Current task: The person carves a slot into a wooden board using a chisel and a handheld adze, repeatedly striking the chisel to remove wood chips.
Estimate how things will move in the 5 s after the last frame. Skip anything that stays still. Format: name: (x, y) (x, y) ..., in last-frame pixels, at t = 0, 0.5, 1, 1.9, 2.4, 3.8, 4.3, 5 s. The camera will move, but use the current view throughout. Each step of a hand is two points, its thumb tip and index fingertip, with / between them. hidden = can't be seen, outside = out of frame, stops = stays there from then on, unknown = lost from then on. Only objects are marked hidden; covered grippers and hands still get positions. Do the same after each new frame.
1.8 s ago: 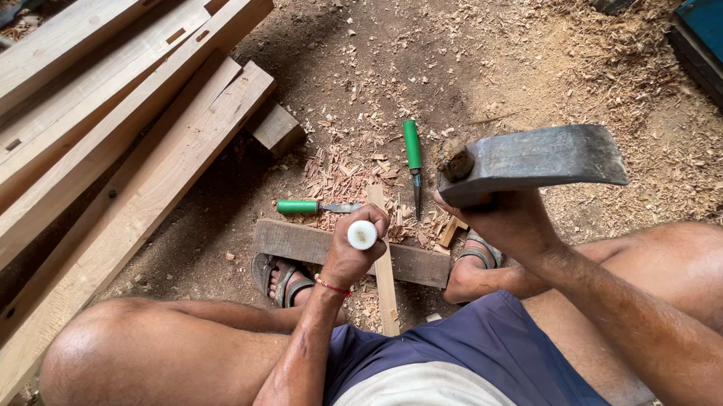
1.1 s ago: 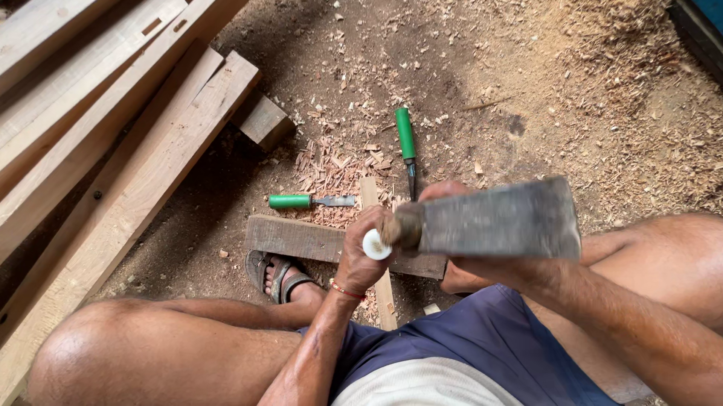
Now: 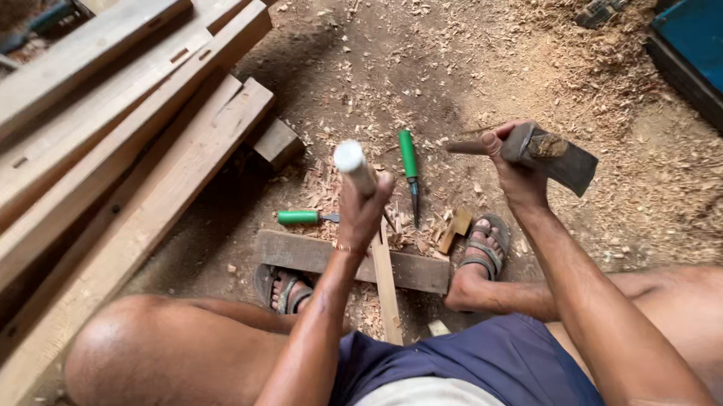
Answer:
adze with dark wooden handle: (531, 149) (538, 172) (530, 169) (510, 166) (574, 143) (463, 244) (477, 264) (561, 212)
white-handled wide chisel: (361, 180) (336, 177) (344, 182) stops
green-handled narrow chisel: (411, 176) (411, 176) (416, 166) (379, 202) (351, 210) (382, 240) (393, 244) (376, 204)
left hand: (389, 178)/(378, 188) (344, 174)/(329, 152) (419, 173)/(398, 162) (405, 212)/(392, 190) (387, 216)/(371, 215) (415, 257)/(409, 234) (414, 265)/(411, 240) (411, 213)/(393, 210)
right hand: (486, 140)/(498, 136) (511, 156)/(514, 152) (499, 152)/(505, 149) (459, 155)/(467, 160) (509, 152)/(524, 151) (447, 250)/(446, 226) (447, 245)/(444, 229) (470, 226)/(489, 203)

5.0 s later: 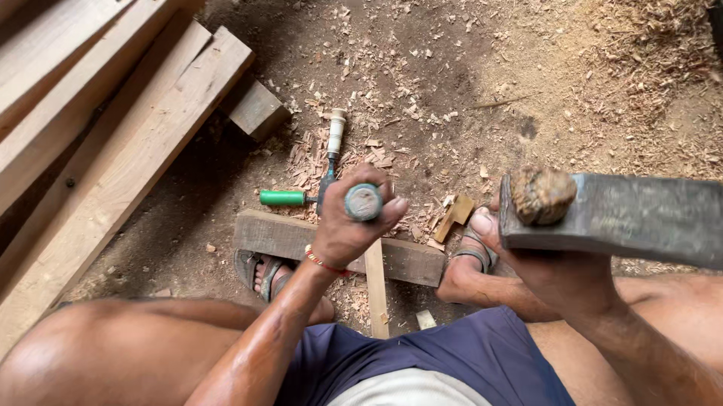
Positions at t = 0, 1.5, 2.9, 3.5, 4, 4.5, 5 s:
adze with dark wooden handle: (582, 220) (490, 192) (557, 131) (552, 132) (541, 136) (531, 152) (497, 272)
green-handled narrow chisel: (364, 204) (385, 258) (354, 210) (355, 199) (359, 196) (387, 213) (392, 209)
left hand: (405, 206)/(384, 201) (396, 270)/(399, 254) (381, 233)/(378, 217) (377, 216)/(377, 211) (376, 220)/(378, 209) (385, 238)/(403, 220) (386, 233)/(404, 218)
right hand: (472, 227)/(497, 201) (458, 208)/(458, 194) (494, 167)/(505, 157) (492, 169)/(502, 157) (483, 174)/(494, 162) (464, 176)/(474, 168) (424, 262)/(437, 231)

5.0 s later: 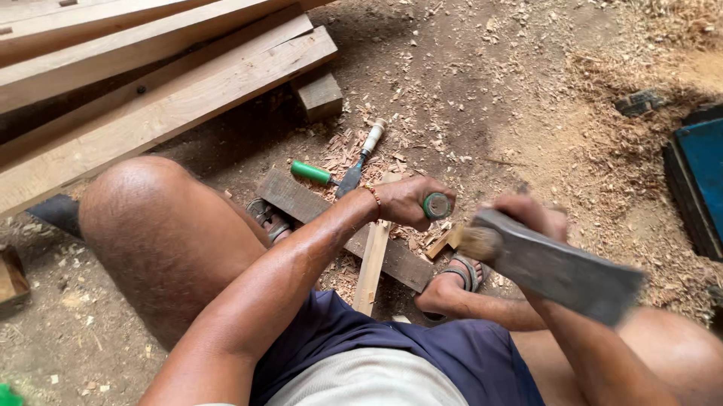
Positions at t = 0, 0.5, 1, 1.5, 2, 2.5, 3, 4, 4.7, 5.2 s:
adze with dark wooden handle: (537, 259) (480, 219) (563, 185) (550, 186) (502, 233) (469, 203) (544, 254) (544, 210) (530, 224) (530, 224)
green-handled narrow chisel: (434, 206) (414, 222) (425, 162) (406, 174) (424, 195) (414, 212) (420, 144) (345, 167) (366, 177) (366, 177)
narrow pale wooden board with slot: (375, 248) (375, 248) (375, 248) (375, 248) (375, 248) (375, 248) (375, 248) (375, 248) (375, 248) (400, 249)
left hand: (420, 225)/(441, 217) (413, 232)/(431, 221) (436, 182)/(443, 151) (416, 198)/(423, 181) (441, 215)/(443, 198) (441, 226)/(437, 207) (448, 130)/(432, 121) (366, 175)/(362, 158) (296, 4)/(295, 7) (341, 210)/(340, 210)
right hand: (473, 239)/(495, 214) (473, 221)/(476, 217) (502, 196)/(520, 189) (497, 198)/(511, 188) (468, 234)/(488, 208) (477, 214)/(483, 214) (501, 232)/(496, 219) (496, 213)/(492, 212) (491, 199)/(487, 197) (427, 215)/(418, 215)

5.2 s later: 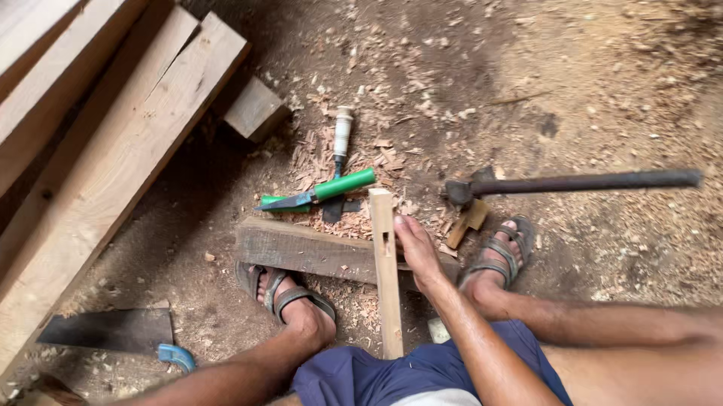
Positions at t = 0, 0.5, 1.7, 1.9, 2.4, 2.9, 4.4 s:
adze with dark wooden handle: (548, 184) (548, 184) (548, 184) (550, 204) (553, 246) outside (527, 255)
narrow pale wooden board with slot: (386, 273) (369, 272) (383, 288) stops
left hand: (290, 298)/(293, 287) (315, 281)/(318, 277) (319, 343)/(318, 328) (293, 368)/(292, 349) outside (381, 262)/(378, 250) (327, 210)/(333, 183)
right hand: (401, 222)/(394, 219) (378, 228)/(369, 220) (412, 216)/(426, 202) (470, 209)/(491, 196) (488, 211)/(500, 214) (601, 263)/(655, 261) (476, 213)/(479, 215)

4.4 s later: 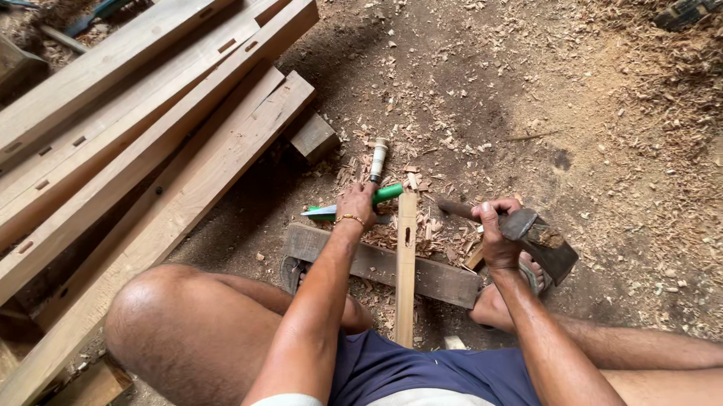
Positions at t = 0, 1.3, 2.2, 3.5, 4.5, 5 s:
adze with dark wooden handle: (522, 228) (523, 222) (520, 224) (524, 223) (560, 264) (512, 263)
green-handled narrow chisel: (356, 203) (421, 217) (420, 226) (415, 231) (423, 243) (417, 249)
left hand: (367, 211)/(374, 190) (436, 238)/(436, 217) (433, 246)/(439, 225) (429, 249)/(437, 234) (441, 263)/(444, 240) (441, 273)/(449, 254)
right hand: (486, 203)/(489, 207) (481, 203)/(486, 207) (479, 206)/(484, 209) (471, 203)/(477, 216) (504, 278)/(499, 266) (492, 267)/(488, 259)

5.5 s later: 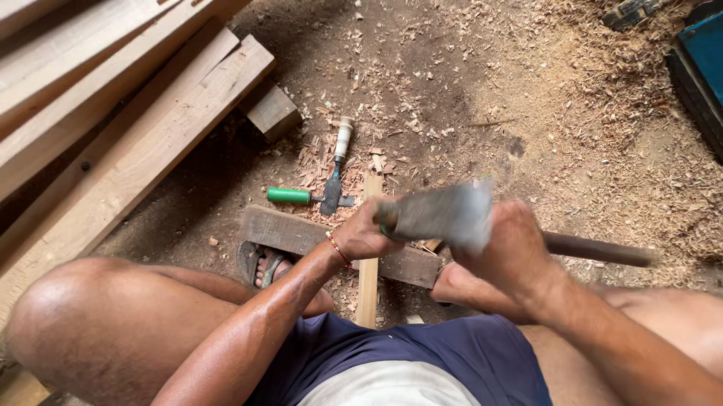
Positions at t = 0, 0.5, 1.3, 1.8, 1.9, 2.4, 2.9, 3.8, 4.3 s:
adze with dark wooden handle: (458, 217) (453, 212) (493, 220) (505, 195) (508, 195) (515, 198) (513, 196) (507, 196) (503, 202)
green-handled narrow chisel: (387, 224) (387, 223) (396, 194) (406, 181) (411, 188) (425, 205) (430, 211) (433, 221) (421, 223)
left hand: (402, 242)/(411, 224) (410, 247)/(418, 218) (432, 214)/(413, 203) (437, 201)/(425, 183) (441, 207)/(431, 188) (446, 227)/(450, 199) (441, 234)/(457, 198) (442, 242)/(462, 201) (438, 242)/(449, 215)
right hand: (456, 226)/(454, 221) (448, 221)/(444, 219) (439, 213)/(456, 212) (460, 192)/(466, 194) (463, 191)/(468, 193) (464, 194)/(472, 194) (460, 193)/(468, 195) (453, 194)/(460, 193) (480, 218)/(487, 212)

